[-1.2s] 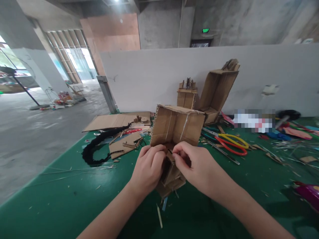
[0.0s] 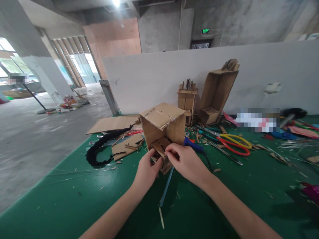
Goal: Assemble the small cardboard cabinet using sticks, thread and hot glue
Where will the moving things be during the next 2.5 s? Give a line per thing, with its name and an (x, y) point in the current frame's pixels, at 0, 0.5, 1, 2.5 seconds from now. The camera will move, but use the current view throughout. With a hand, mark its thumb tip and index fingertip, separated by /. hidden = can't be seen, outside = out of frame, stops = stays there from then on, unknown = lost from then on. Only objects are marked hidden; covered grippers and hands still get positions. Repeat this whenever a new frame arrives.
left hand: (162, 157)/(163, 155) (158, 154)/(158, 156) (155, 159)/(155, 161) (156, 142)/(151, 150)

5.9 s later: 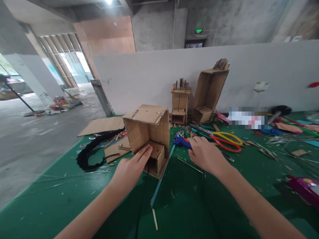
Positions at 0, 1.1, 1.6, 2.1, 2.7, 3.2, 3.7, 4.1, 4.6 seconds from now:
blue hot glue gun: (182, 142) (209, 138) (218, 138) (191, 144) (173, 142) (175, 142) (176, 144) stops
left hand: (137, 161)/(151, 151) (142, 155)/(150, 143) (150, 157)/(151, 148) (143, 153)/(140, 149) (139, 147)/(136, 133) (141, 153)/(147, 143) (141, 154)/(150, 144) stops
right hand: (191, 150)/(187, 143) (203, 148)/(202, 149) (207, 147)/(213, 159) (182, 152)/(183, 158) (170, 151)/(180, 159) (171, 152)/(181, 159) (172, 154)/(184, 163) (173, 154)/(184, 164) (172, 153)/(181, 162)

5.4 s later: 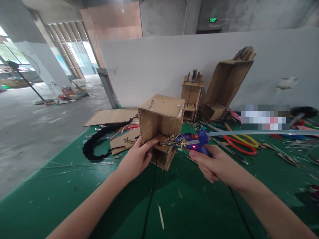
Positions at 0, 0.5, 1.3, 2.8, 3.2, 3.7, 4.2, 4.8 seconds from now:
blue hot glue gun: (196, 143) (190, 144) (203, 144) (202, 159) (191, 149) (188, 147) (192, 146) (193, 144)
left hand: (149, 151)/(157, 140) (148, 151)/(158, 140) (149, 151)/(156, 139) (155, 164)/(156, 169) stops
right hand: (189, 151)/(197, 161) (182, 153)/(197, 166) (194, 155)/(199, 162) (193, 165)/(196, 169) (185, 159)/(187, 164) (181, 156)/(188, 162) (185, 158)/(189, 162) (185, 156)/(195, 164)

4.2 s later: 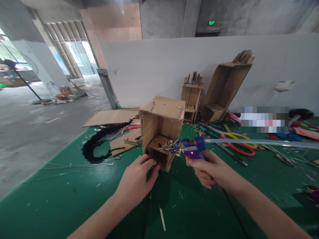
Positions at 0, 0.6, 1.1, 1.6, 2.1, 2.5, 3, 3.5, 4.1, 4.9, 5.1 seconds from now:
blue hot glue gun: (193, 147) (195, 145) (193, 149) (186, 143) (189, 146) (191, 147) (190, 146) (186, 145) (193, 149) (195, 148) (191, 148)
right hand: (187, 160)/(191, 163) (187, 157)/(196, 165) (187, 161)/(193, 165) (180, 153)/(191, 163) (181, 156)/(193, 166) (183, 157)/(194, 167) (182, 157)/(193, 167) (181, 155)/(193, 165) (184, 159)/(192, 168) (185, 157)/(196, 168) (184, 157)/(196, 167)

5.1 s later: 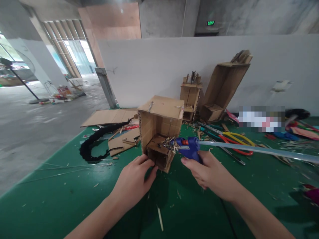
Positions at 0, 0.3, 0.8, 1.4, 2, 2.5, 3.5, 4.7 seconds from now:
small open cardboard cabinet: (160, 133) (159, 133) (160, 133) (162, 134) (166, 126) stops
blue hot glue gun: (188, 147) (189, 148) (204, 155) (214, 160) (207, 147) (211, 148) stops
narrow cardboard strip: (129, 142) (129, 142) (129, 142) hidden hidden hidden (126, 120) (185, 163)
left hand: (155, 167)/(155, 169) (155, 167)/(155, 170) (143, 153)/(138, 155) (144, 147)/(155, 126) (139, 127)/(143, 121) (131, 142)/(133, 143) (128, 121)/(127, 121) (187, 166)/(190, 171)

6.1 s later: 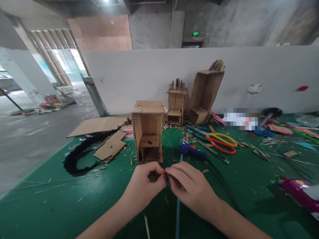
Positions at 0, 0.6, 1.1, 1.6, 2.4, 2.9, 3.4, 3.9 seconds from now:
narrow cardboard strip: (163, 173) (100, 131) (120, 147) hidden hidden hidden hidden hidden
small cardboard scrap: hidden hidden hidden hidden (192, 144) (176, 157) (173, 160) (177, 156)
left hand: (165, 176)/(164, 181) (110, 138)/(104, 140) (119, 148)/(116, 151) (124, 138)/(124, 134) (180, 161)/(179, 148) (174, 160)/(175, 158) (171, 162)/(174, 163) (175, 158)/(178, 156)
right hand: (173, 176)/(165, 172) (211, 139)/(205, 139) (213, 143)/(212, 145) (212, 145)/(212, 147) (193, 143)/(193, 138) (181, 158)/(176, 153) (178, 164)/(175, 165) (181, 158)/(179, 153)

